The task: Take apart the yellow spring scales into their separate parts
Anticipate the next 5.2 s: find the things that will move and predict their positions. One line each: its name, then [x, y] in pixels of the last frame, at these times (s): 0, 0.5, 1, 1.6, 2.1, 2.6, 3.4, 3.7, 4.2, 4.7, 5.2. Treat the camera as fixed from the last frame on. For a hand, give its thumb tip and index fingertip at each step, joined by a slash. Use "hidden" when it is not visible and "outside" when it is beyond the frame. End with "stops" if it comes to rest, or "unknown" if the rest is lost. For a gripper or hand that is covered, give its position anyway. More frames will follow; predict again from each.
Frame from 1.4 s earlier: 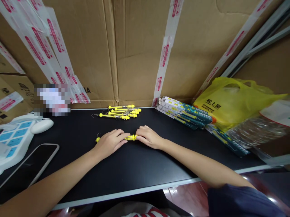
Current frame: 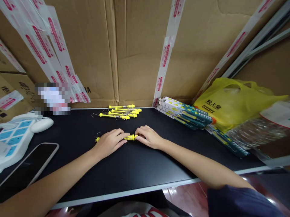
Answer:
small yellow end cap: [136, 137] [136, 136] [136, 136] [136, 136] [136, 135] [144, 130] hidden hidden [143, 131] stops
metal wire hanging loop: hidden hidden hidden hidden hidden hidden [127, 142] [127, 140] [127, 138] [129, 138] [132, 139]
yellow plastic collar: [133, 137] [133, 138] [132, 136] [132, 136] [131, 136] [132, 137] [133, 139] [133, 137] [130, 132] [132, 132] [133, 133]
clear plastic tube: [128, 138] [128, 138] [127, 137] [128, 137] [127, 137] [127, 138] [125, 139] [124, 138] [123, 135] hidden hidden
left hand: [126, 141]/[130, 135] [126, 141]/[129, 135] [125, 140]/[129, 135] [125, 140]/[129, 134] [125, 139]/[128, 134] [126, 140]/[129, 135] [126, 143]/[128, 133] [126, 141]/[125, 137] [122, 137]/[124, 133] [126, 138]/[130, 128] [126, 140]/[130, 130]
right hand: [135, 139]/[137, 138] [135, 139]/[136, 138] [135, 139]/[135, 138] [134, 142]/[134, 135] [136, 138]/[137, 136] [141, 130]/[145, 131] [133, 143]/[135, 139] [134, 140]/[135, 136] [133, 140]/[132, 139] [132, 140]/[131, 143] [131, 143]/[132, 145]

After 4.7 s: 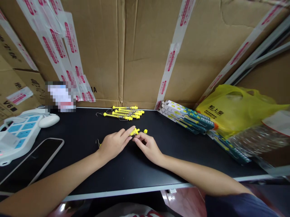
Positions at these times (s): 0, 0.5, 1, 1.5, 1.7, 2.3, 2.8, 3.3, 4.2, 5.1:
metal wire hanging loop: [133, 137] [135, 139] [134, 138] [136, 143] [137, 143] [137, 144] [136, 144] [136, 144] [134, 139] [134, 140]
yellow plastic collar: [135, 131] [136, 133] [134, 133] [136, 135] [136, 135] [135, 138] [135, 138] [134, 138] [132, 134] [133, 135]
left hand: [130, 138]/[133, 128] [129, 139]/[134, 130] [128, 137]/[132, 129] [131, 140]/[133, 133] [132, 139]/[131, 135] [130, 142]/[130, 137] [131, 142]/[128, 141] [130, 142]/[127, 140] [129, 137]/[125, 136] [130, 138]/[128, 136]

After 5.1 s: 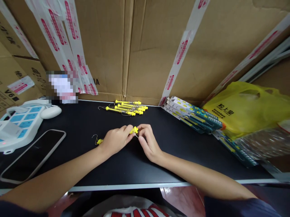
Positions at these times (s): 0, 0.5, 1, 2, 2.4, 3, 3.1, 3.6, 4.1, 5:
yellow spring scale body with hook: [118, 136] [119, 138] [120, 138] [120, 138] [119, 139] [116, 135] [117, 133] [117, 133] [117, 132] [120, 131]
small yellow end cap: [149, 127] [149, 127] [149, 127] [149, 127] [149, 127] [149, 127] [149, 127] [149, 127] [148, 125] [142, 123]
metal wire hanging loop: [137, 136] [134, 144] [140, 142] [142, 140] [141, 144] [142, 135] [143, 134] [147, 126] [146, 126] [148, 124]
yellow plastic collar: [135, 130] [137, 135] [138, 136] [138, 134] [138, 139] [134, 134] [134, 134] [134, 133] [134, 132] [137, 132]
left hand: [132, 134]/[130, 132] [134, 137]/[131, 136] [133, 138]/[132, 137] [134, 137]/[132, 134] [133, 142]/[131, 140] [132, 138]/[129, 135] [132, 137]/[129, 134] [132, 135]/[132, 133] [129, 134]/[131, 131] [132, 134]/[134, 130]
right hand: [139, 136]/[139, 138] [135, 139]/[137, 135] [137, 137]/[137, 136] [139, 134]/[134, 134] [138, 138]/[135, 139] [141, 132]/[138, 130] [142, 130]/[141, 130] [148, 122]/[147, 123] [149, 127]/[146, 125] [142, 125]/[139, 122]

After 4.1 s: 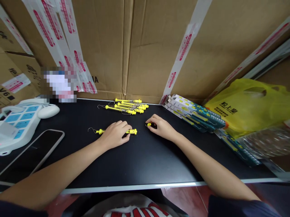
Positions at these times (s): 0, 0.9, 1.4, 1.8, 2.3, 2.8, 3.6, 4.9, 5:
small yellow end cap: [149, 124] [142, 122] stops
yellow plastic collar: [135, 131] [137, 131] [138, 131] [140, 130] [142, 127] [147, 118] [145, 117] stops
small metal spring: hidden hidden hidden hidden hidden hidden [139, 130] [151, 123] [151, 123]
right hand: [150, 127]/[147, 124] [143, 124]/[140, 122] [138, 135]/[140, 132] [140, 134]/[141, 130] [143, 129]/[142, 126] [149, 121]/[145, 115] [140, 133]/[138, 129] [153, 123]/[151, 122] [153, 123]/[151, 122]

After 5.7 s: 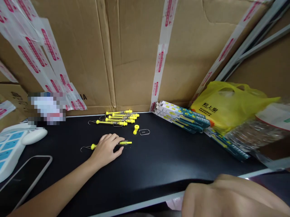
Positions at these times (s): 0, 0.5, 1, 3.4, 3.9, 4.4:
yellow spring scale body with hook: [111, 145] [113, 145] [112, 144] [111, 148] [110, 152] [114, 151]
clear plastic tube: [123, 143] [124, 143] [123, 142] [122, 146] [120, 151] [125, 150]
left hand: [122, 146]/[125, 140] [119, 147]/[123, 138] [120, 148]/[123, 139] [115, 160]/[118, 149] [111, 158]/[115, 145] [118, 153]/[119, 149]

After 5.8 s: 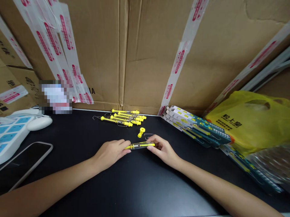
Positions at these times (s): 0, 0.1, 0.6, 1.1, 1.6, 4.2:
clear plastic tube: [139, 146] [139, 146] [139, 143] [142, 146] [144, 145] [154, 115]
left hand: [130, 150]/[128, 148] [130, 150]/[128, 148] [129, 149]/[131, 145] [128, 151]/[131, 149] [131, 152]/[132, 143] unknown
right hand: [148, 147]/[148, 145] [148, 146]/[149, 145] [150, 142]/[151, 143] [151, 143]/[154, 145] [148, 150]/[149, 143] [158, 122]/[157, 120]

